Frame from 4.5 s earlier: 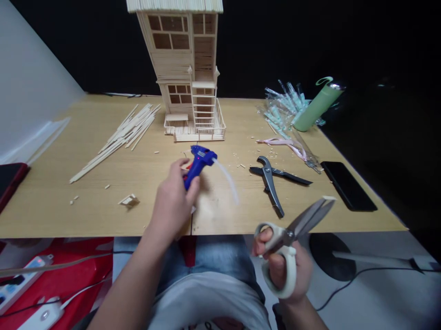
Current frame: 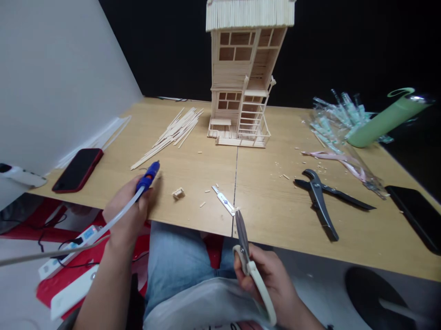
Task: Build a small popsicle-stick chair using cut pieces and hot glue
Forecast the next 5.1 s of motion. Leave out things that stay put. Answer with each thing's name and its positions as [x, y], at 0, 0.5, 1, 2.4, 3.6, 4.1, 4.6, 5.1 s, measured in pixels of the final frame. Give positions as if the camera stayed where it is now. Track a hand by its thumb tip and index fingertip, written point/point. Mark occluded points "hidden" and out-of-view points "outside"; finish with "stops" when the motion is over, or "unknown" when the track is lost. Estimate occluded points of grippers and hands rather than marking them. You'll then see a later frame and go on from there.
blue hot glue gun: [148, 178] [156, 143] [139, 141] [142, 149] stops
white-handled scissors: [247, 258] [237, 252] [227, 252] [212, 230] [203, 232] [201, 232] [201, 232] [203, 229]
short cut stick piece: [237, 209] [226, 209] [213, 211] [192, 195] [184, 197] [183, 198] stops
left hand: [148, 187]/[142, 176] [157, 153]/[138, 138] [155, 135]/[160, 150] [176, 200]/[186, 176] [180, 202]/[185, 190] [180, 203]/[186, 191] stops
right hand: [240, 285]/[238, 277] [225, 277]/[232, 275] [217, 273]/[228, 275] [204, 248]/[219, 259] [194, 246]/[210, 257] [193, 246]/[209, 256] [194, 246]/[209, 256] [195, 247]/[214, 254]

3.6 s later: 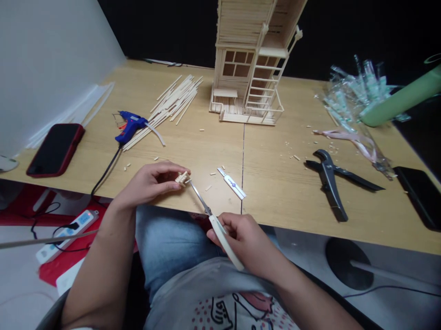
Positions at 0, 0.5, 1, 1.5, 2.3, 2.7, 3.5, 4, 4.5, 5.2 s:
right hand: [204, 233]/[221, 242] [203, 233]/[219, 242] [204, 232]/[219, 241] [205, 234]/[225, 239] [206, 235]/[226, 240] [204, 240]/[224, 241] [206, 242]/[222, 244] [205, 241]/[222, 244] [204, 247]/[225, 242] [204, 248]/[227, 243]

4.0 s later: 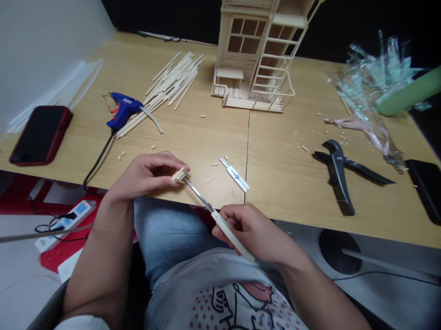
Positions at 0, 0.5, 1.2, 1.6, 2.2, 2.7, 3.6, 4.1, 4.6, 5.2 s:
white-handled scissors: [213, 211] [216, 213] [215, 215] [219, 217] [241, 184] [243, 182] [267, 183] [294, 170] [305, 173] [305, 173]
small wooden chair frame: [180, 175] [180, 174] [177, 174] [175, 173] [208, 202] [212, 204] [217, 206] [187, 176] [205, 176] [203, 176]
left hand: [181, 184]/[188, 171] [183, 178]/[190, 171] [182, 178]/[187, 169] [182, 182]/[186, 169] [214, 219]/[217, 196] [219, 220]/[224, 197] [222, 222]/[226, 196] [188, 188]/[191, 169] [199, 184]/[206, 171] [209, 185]/[195, 167]
right hand: [206, 235]/[224, 238] [205, 242]/[227, 236] [205, 243]/[229, 238] [209, 246]/[225, 237] [209, 210]/[225, 194] [213, 210]/[229, 195] [225, 210]/[240, 195] [288, 182]/[295, 178] [276, 176]/[276, 169] [216, 184]/[214, 185]

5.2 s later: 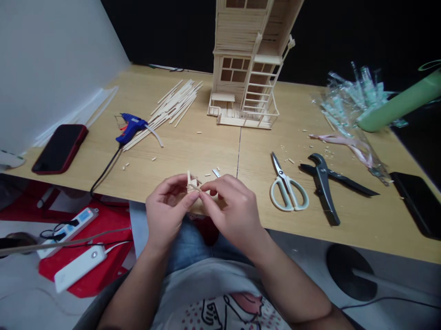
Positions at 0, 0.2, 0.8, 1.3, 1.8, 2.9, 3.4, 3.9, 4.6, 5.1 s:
small wooden chair frame: [193, 184] [180, 179] [176, 179] [175, 179] [172, 186] [168, 185] [158, 180] [176, 182] [171, 186] [171, 186]
short cut stick piece: [203, 188] [203, 188] [203, 188] [203, 188] [203, 188] [203, 188] [203, 188] [193, 188] [178, 190] [180, 204]
left hand: [198, 192]/[187, 176] [185, 186]/[175, 174] [180, 187]/[169, 176] [179, 186]/[170, 174] [173, 194]/[175, 180] [174, 195]/[169, 179] [160, 185]/[160, 177] [175, 188]/[176, 180] [162, 188]/[164, 176] [178, 206]/[179, 206]
right hand: [203, 192]/[202, 192] [199, 191]/[197, 188] [196, 190]/[194, 187] [195, 189]/[192, 187] [190, 195]/[177, 192] [290, 165]/[287, 166] [282, 179]/[288, 170] [206, 185]/[205, 190] [182, 191]/[179, 190] [180, 204]/[181, 205]

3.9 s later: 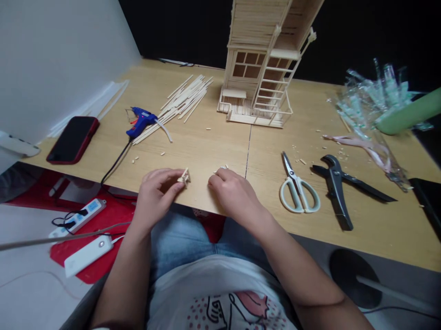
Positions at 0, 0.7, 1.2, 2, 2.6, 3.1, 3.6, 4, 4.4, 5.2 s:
white-handled scissors: [295, 183] [295, 183] [295, 183] [267, 212] [211, 237] [209, 236] [196, 220] [196, 218] [194, 219] [192, 221]
short cut stick piece: [200, 185] [187, 185] [189, 199] [190, 193] [187, 197] [186, 197] [181, 188] stops
left hand: [184, 183]/[185, 175] [171, 183]/[174, 170] [187, 201]/[188, 201] [185, 198]/[184, 196] [183, 201]/[183, 199] [181, 200]/[181, 198] [174, 184]/[179, 169] [176, 182]/[181, 175] [176, 183]/[181, 177] [174, 184]/[177, 178]
right hand: [214, 182]/[213, 187] [190, 186]/[188, 186] [190, 200]/[190, 201] [267, 230]/[265, 219] [210, 257]/[213, 253] [206, 255]/[213, 252] [189, 236]/[204, 238] [188, 233]/[203, 236] [186, 234]/[201, 237] [182, 234]/[197, 237]

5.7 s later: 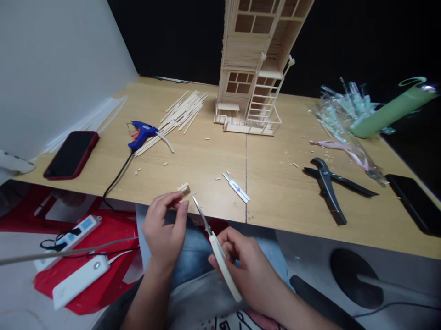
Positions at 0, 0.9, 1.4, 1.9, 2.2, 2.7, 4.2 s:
white-handled scissors: [212, 237] [294, 192] [287, 186] stops
black cutting pliers: [326, 182] [326, 182] [327, 181] [291, 198] [256, 214] [246, 219] [248, 217]
short cut stick piece: [191, 195] [220, 197] [237, 199] [238, 196] [235, 197] [234, 204] [237, 204]
right hand: [208, 260]/[218, 261] [285, 206]/[291, 202] [321, 195]/[343, 175] unknown

